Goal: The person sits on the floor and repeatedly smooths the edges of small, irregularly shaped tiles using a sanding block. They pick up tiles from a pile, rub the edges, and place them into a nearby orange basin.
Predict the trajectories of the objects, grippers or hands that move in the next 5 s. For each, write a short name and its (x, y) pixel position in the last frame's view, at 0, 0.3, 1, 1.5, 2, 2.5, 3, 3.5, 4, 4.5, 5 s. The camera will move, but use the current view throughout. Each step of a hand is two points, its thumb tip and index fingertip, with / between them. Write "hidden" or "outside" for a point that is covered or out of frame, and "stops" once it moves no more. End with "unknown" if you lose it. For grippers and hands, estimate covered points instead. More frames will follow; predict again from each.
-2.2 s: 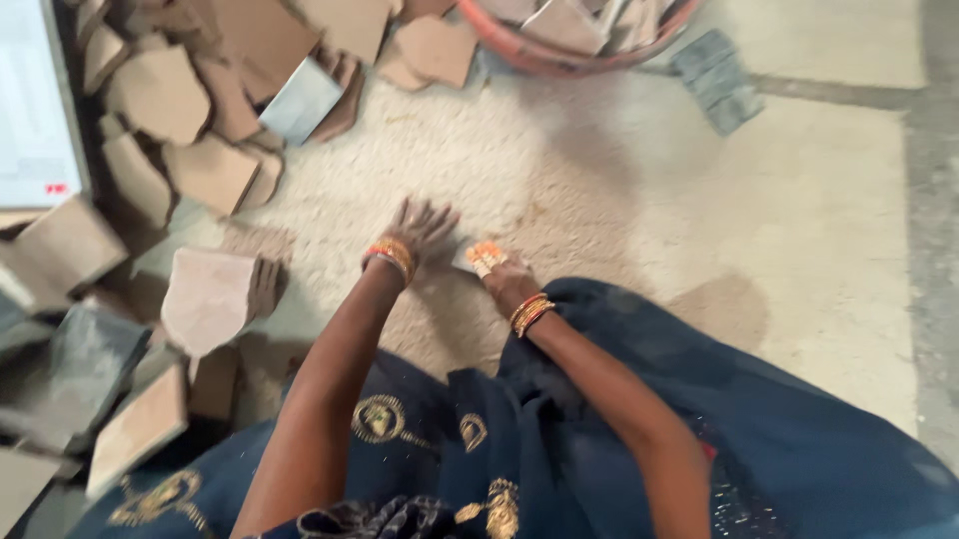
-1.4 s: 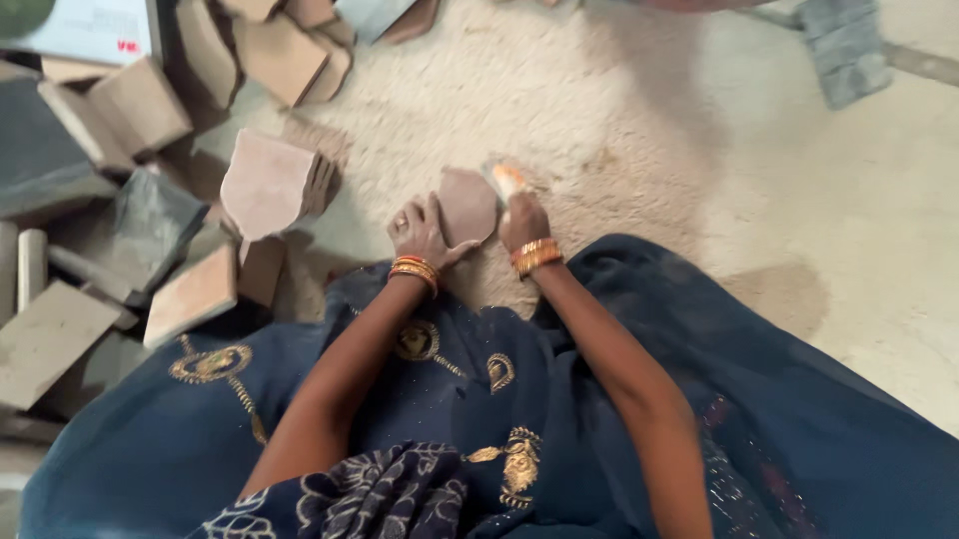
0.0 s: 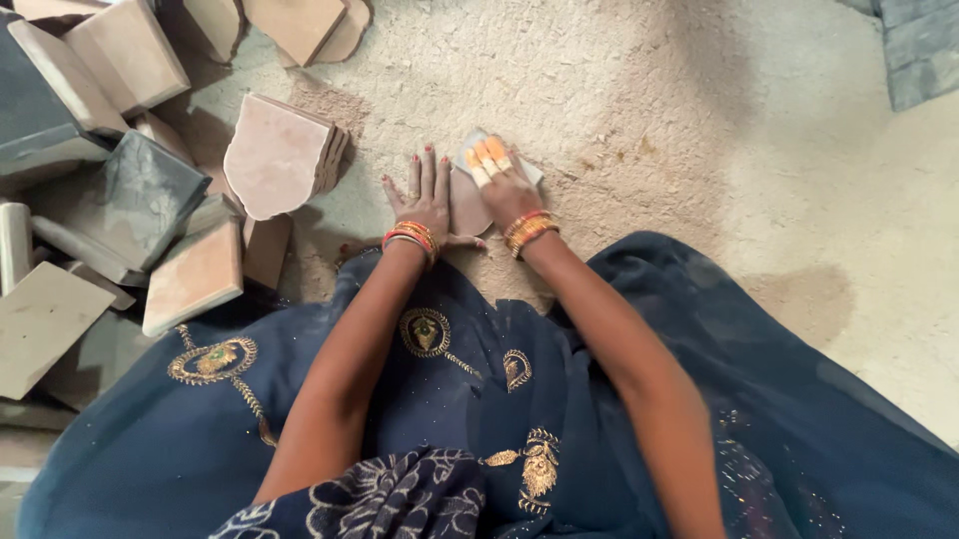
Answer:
pinkish-brown shield-shaped tile: (469, 202) (461, 176) (484, 206) (467, 215) (453, 220) (446, 221) (451, 230) (435, 221) (448, 214) (451, 220) (465, 209)
light gray sanding block: (498, 160) (521, 197) (499, 167) (505, 168) (512, 171) (517, 183) (513, 193) (507, 205) (517, 225) (504, 223) (486, 217)
left hand: (488, 252)/(441, 155) (486, 255)/(445, 160) (483, 259)/(447, 157) (487, 261)/(450, 158) (488, 257)/(452, 155) (490, 251)/(451, 155) (490, 250)/(449, 155) (487, 242)/(444, 155) (490, 242)/(446, 160) (441, 209)/(455, 145) (364, 228)/(373, 217)
right hand: (490, 183)/(474, 157) (512, 213)/(494, 189) (489, 187)/(473, 161) (501, 183)/(480, 160) (507, 189)/(490, 160) (515, 206)/(499, 173) (506, 211)/(492, 179) (498, 223)/(483, 189) (506, 249)/(495, 218) (496, 236)/(481, 210) (475, 227)/(460, 203)

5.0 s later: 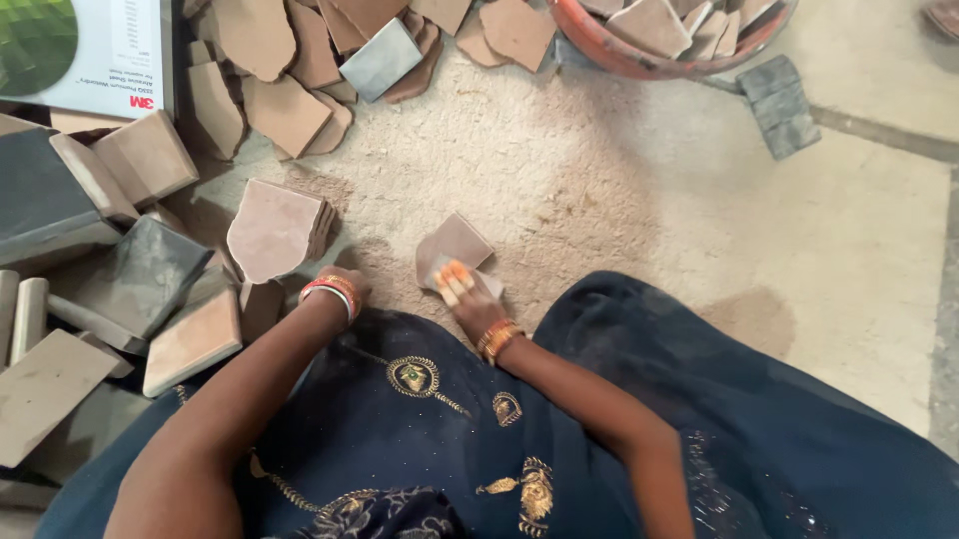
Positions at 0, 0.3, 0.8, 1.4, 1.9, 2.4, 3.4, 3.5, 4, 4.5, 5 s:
pinkish-brown shield-shaped tile: (453, 247) (453, 247) (453, 247) (453, 247) (450, 200) (502, 238) (493, 227) (484, 222) (473, 231) stops
light gray sanding block: (462, 280) (502, 233) (478, 287) (503, 214) (513, 223) (556, 210) (527, 241) (516, 256) (501, 242) (511, 238) (502, 246)
left hand: (346, 304)/(355, 293) (362, 288)/(362, 284) (414, 275)/(416, 271) (424, 261)/(416, 272) (441, 238)/(428, 194) (468, 269)/(495, 224) (473, 280)/(457, 224) (474, 279)/(447, 229) (477, 296)/(440, 248) (477, 293)/(443, 248) (449, 262)/(442, 247)
right hand: (452, 290)/(436, 269) (503, 252)/(497, 246) (474, 301)/(455, 280) (501, 231)/(502, 237) (508, 241)/(506, 240) (548, 243)/(559, 194) (528, 268)/(525, 251) (519, 278)/(520, 263) (500, 262)/(493, 247) (509, 252)/(504, 228) (499, 263)/(490, 231)

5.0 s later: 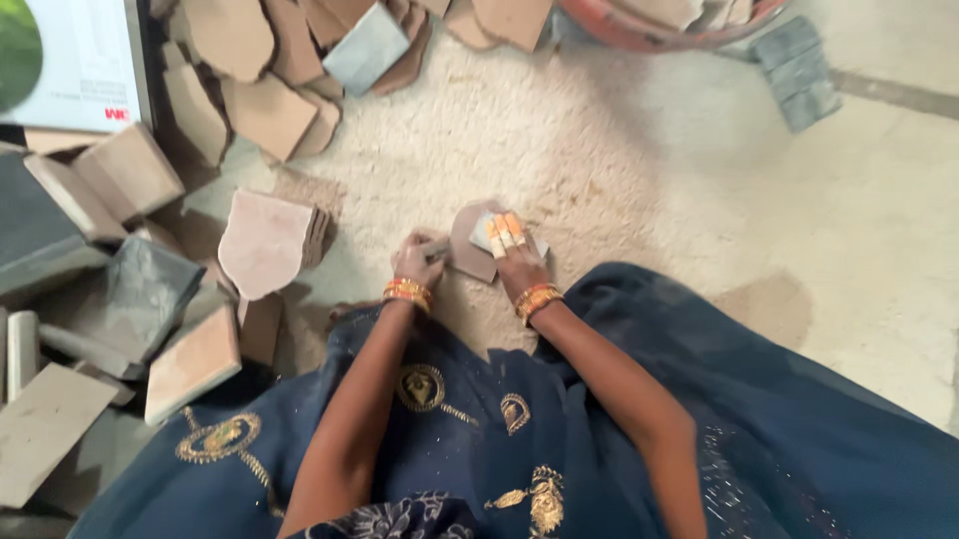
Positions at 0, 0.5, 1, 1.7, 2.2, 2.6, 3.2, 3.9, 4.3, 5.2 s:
pinkish-brown shield-shaped tile: (474, 244) (479, 223) (488, 222) (498, 219) (493, 219) hidden hidden (457, 237) (472, 227) (464, 226)
light gray sanding block: (505, 237) (511, 256) (523, 206) (529, 195) (537, 257) (534, 197) (485, 183) (501, 212) (526, 206) (498, 211)
left hand: (452, 254)/(444, 239) (467, 255)/(448, 229) (477, 243)/(457, 222) (486, 238)/(472, 219) (480, 244)/(458, 230) (525, 237)/(508, 218) (472, 225)/(463, 208) (472, 241)/(475, 224) (481, 238)/(479, 223) (483, 236)/(481, 216)
right hand: (503, 254)/(492, 222) (509, 275)/(500, 243) (522, 220)/(507, 185) (526, 209)/(529, 198) (534, 285)/(528, 270) (531, 229)/(536, 221) (477, 211)/(490, 197) (483, 216)/(485, 188) (520, 204)/(529, 193) (489, 212)/(518, 208)

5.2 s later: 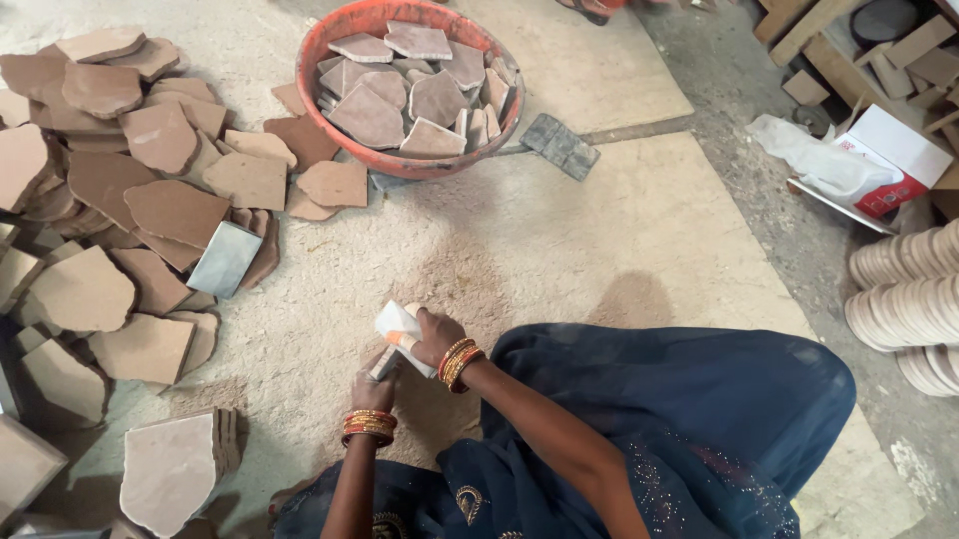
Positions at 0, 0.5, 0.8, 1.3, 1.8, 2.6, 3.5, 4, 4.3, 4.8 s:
light gray sanding block: (405, 335) (387, 334) (385, 334) (385, 333) (383, 333) (438, 322) (429, 335) (417, 343) (425, 328) (411, 341)
left hand: (402, 363)/(393, 347) (392, 356)/(378, 342) (394, 354)/(383, 343) (394, 352)/(384, 344) (393, 354)/(383, 344) (401, 354)/(396, 335) (390, 371)/(385, 359) (392, 378)/(379, 381) stops
right hand: (397, 340)/(420, 325) (387, 347)/(411, 339) (384, 347)/(406, 334) (383, 347)/(409, 335) (384, 348)/(407, 335) (418, 296)/(410, 305) (415, 328)/(421, 324) (412, 339)/(430, 324) (420, 325)/(433, 314) (420, 345)/(425, 331)

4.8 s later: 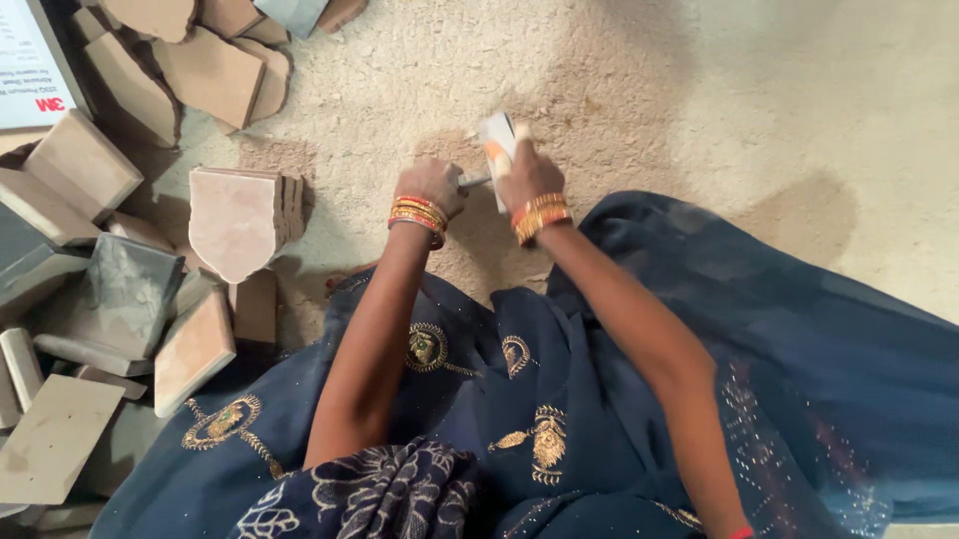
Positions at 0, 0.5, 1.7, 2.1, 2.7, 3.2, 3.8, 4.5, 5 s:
light gray sanding block: (501, 156) (515, 191) (519, 204) (516, 190) (513, 196) (502, 174) (490, 157) (477, 180) (481, 195)
right hand: (509, 165)/(520, 150) (511, 184)/(530, 179) (511, 190)/(518, 193) (507, 177)/(513, 176) (506, 188)/(526, 187) (494, 164)/(516, 156) (484, 147)/(508, 140) (482, 186)/(504, 158) (474, 188)/(500, 186)

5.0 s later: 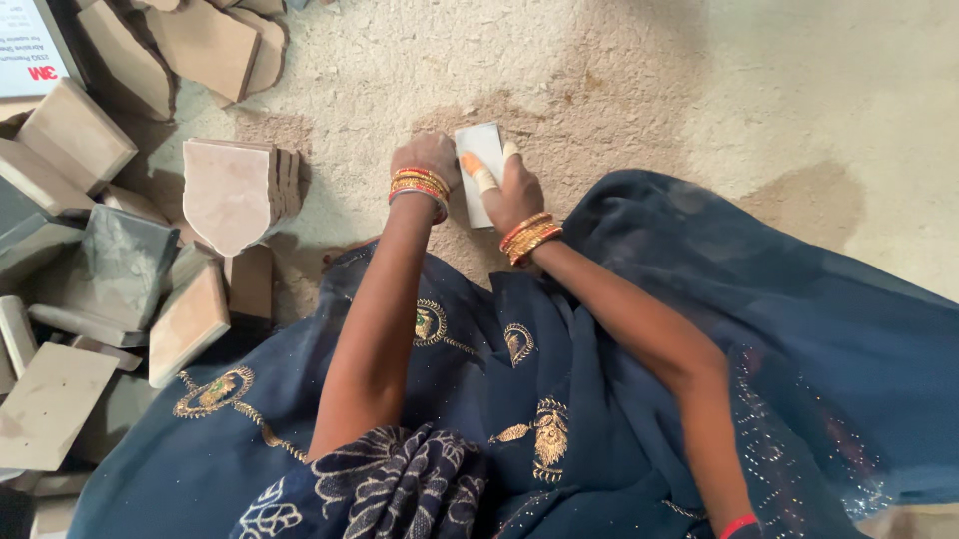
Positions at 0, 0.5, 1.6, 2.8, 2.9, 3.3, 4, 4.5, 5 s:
pinkish-brown shield-shaped tile: hidden hidden (471, 151) (474, 152) (471, 155) (470, 157) (467, 153) (457, 154) (435, 140)
light gray sanding block: (479, 172) (475, 148) (485, 193) (537, 157) (530, 155) (515, 158) (502, 148) (481, 138) (494, 124)
left hand: (449, 161)/(444, 161) (450, 158)/(445, 160) (458, 160)/(442, 157) (462, 164)/(443, 162) (463, 167)/(442, 164) (458, 171)/(441, 167) (453, 168)/(444, 163) (458, 160)/(445, 159) (423, 147)/(412, 143)
right hand: (473, 165)/(499, 163) (478, 147)/(505, 120) (490, 201)/(507, 192) (527, 138)/(548, 142) (521, 140)/(541, 143) (505, 146)/(523, 146) (501, 140)/(523, 128) (490, 149)/(505, 134) (477, 123)/(514, 109)

